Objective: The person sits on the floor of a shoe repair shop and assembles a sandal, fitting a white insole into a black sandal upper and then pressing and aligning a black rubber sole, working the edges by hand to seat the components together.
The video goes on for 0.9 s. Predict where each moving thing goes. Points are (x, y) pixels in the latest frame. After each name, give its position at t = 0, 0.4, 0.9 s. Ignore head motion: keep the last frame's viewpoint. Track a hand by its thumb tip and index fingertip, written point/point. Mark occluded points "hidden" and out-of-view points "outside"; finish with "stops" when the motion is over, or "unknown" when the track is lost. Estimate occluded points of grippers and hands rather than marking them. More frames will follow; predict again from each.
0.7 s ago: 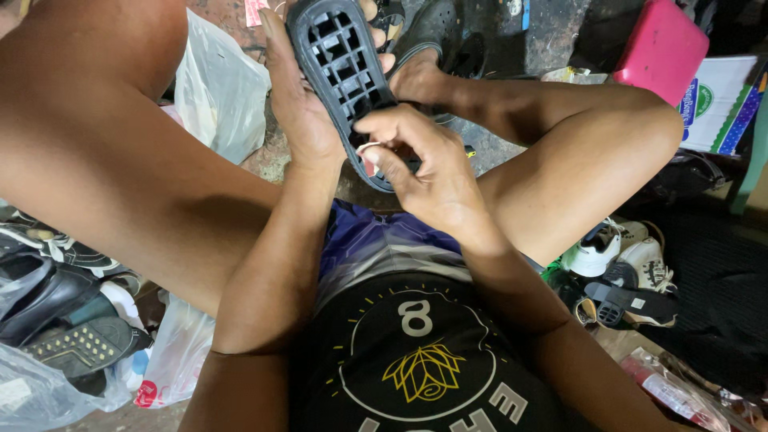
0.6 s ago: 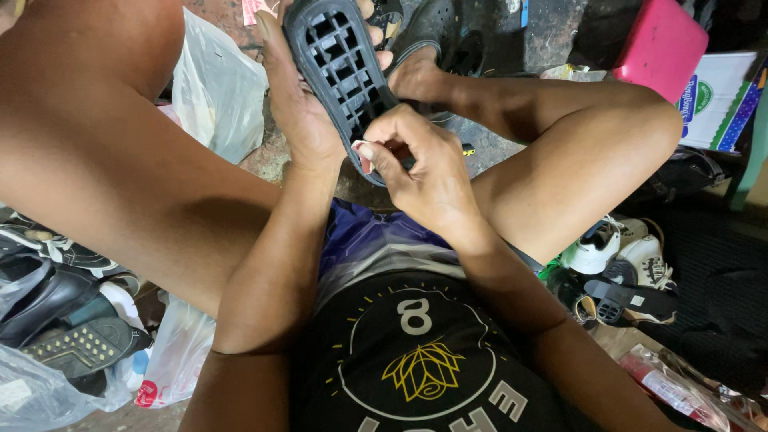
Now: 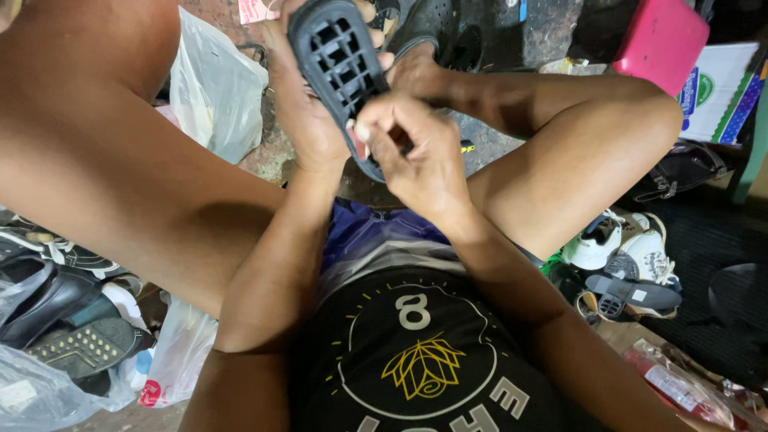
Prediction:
small folded red sandpaper piece: (356, 139) (359, 151) (394, 142)
left hand: (255, 30)/(328, 5) (242, 22)/outside (233, 13)/(313, 0)
right hand: (364, 129)/(367, 132) (362, 139)/(364, 138) (404, 139)/(409, 117)

